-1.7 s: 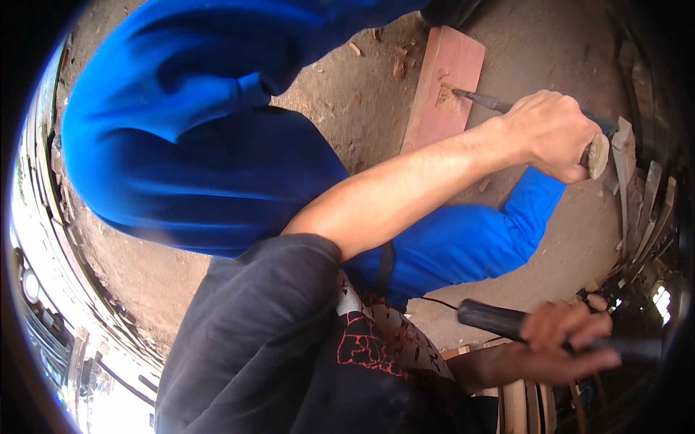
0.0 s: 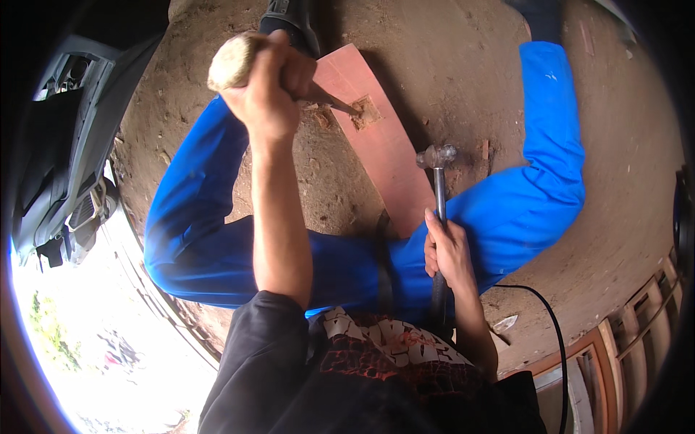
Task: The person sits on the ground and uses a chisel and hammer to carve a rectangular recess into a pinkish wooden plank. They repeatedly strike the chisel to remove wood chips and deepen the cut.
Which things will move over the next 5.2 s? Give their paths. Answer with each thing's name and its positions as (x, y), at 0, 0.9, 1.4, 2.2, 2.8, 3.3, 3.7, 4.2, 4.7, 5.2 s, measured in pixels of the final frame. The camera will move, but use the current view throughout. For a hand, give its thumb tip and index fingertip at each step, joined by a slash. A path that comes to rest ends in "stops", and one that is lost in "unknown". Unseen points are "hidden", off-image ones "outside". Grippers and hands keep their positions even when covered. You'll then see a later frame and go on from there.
wooden-handled chisel: (280, 78) (291, 99) (311, 117) (304, 44) (318, 22) (340, 38) (338, 38) (326, 36) (333, 23) (323, 26)
black-handled hammer: (441, 222) (429, 216) (430, 215) (432, 212) (449, 216) (447, 216) (446, 214) (445, 213) (459, 202) hidden
left hand: (276, 35)/(279, 49) (307, 72)/(302, 78) (317, 85)/(313, 90) (324, 1)/(325, 15) outside/(335, 10) (367, 13)/(366, 12) (364, 17)/(360, 24) (356, 7)/(351, 27) outside/(356, 6) outside/(342, 2)
right hand: (430, 212)/(435, 241) (410, 206)/(414, 223) (410, 207)/(414, 224) (411, 205)/(420, 222) (437, 227)/(439, 230) (436, 217)/(437, 227) (434, 216)/(438, 228) (433, 214)/(437, 226) (443, 187)/(442, 187) unknown

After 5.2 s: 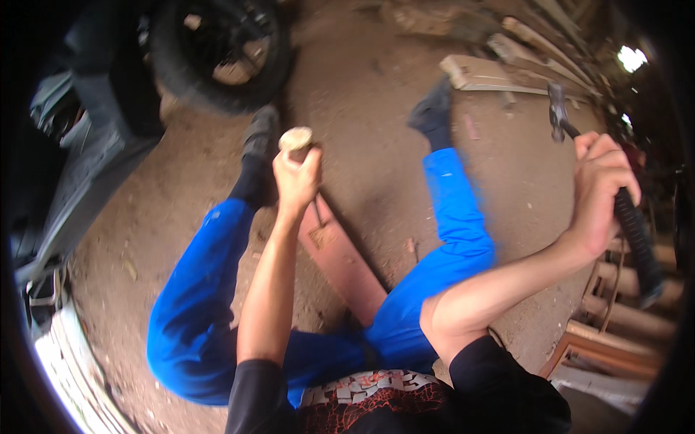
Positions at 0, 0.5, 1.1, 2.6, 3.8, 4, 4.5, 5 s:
wooden-handled chisel: (303, 171) (307, 174) (316, 175) (318, 165) (308, 172) (312, 176) (312, 171) (308, 170)
black-handled hammer: (603, 179) hidden (400, 304) (386, 113) (443, 128) (450, 136) (420, 125) (411, 98)
left hand: (314, 148)/(316, 153) (317, 145)/(316, 155) (329, 144)/(328, 153) (333, 146)/(329, 154) (323, 149)/(322, 150) stops

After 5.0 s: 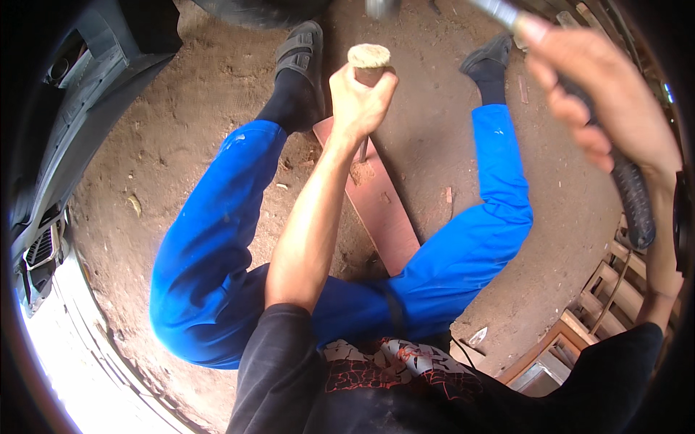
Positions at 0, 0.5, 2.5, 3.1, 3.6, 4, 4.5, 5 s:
wooden-handled chisel: (366, 93) (388, 92) (374, 90) (366, 99) (362, 110) (385, 106) (370, 116) (364, 118)
black-handled hammer: (548, 52) (628, 74) (555, 102) (482, 208) (457, 238) stops
left hand: (388, 73)/(382, 74) (409, 72)/(405, 73) (384, 68)/(378, 78) (383, 75)/(383, 82) (365, 81)/(364, 91) (387, 81)/(393, 94) (374, 91)/(376, 99) (378, 96)/(378, 102)
right hand: (518, 31)/(552, 93) (556, 5)/(568, 57) (453, 2)/(482, 52) (477, 198)/(481, 222) (455, 232)/(454, 253) (456, 228)/(455, 250) stops

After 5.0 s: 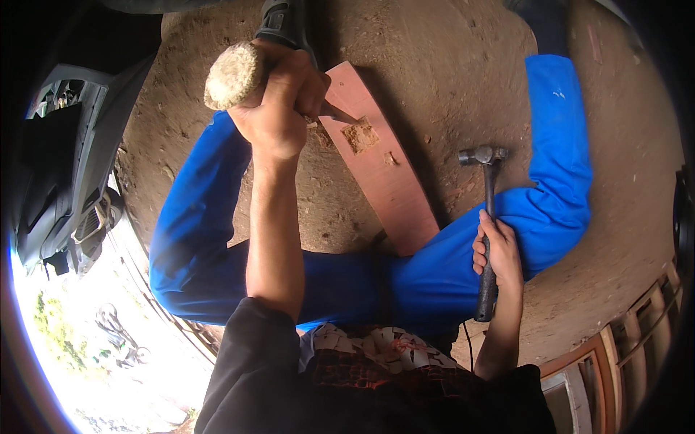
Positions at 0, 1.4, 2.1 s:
wooden-handled chisel: (277, 92) (325, 46) (324, 33)
left hand: (292, 56)/(297, 64) (337, 12)/(340, 15) (329, 11)/outside

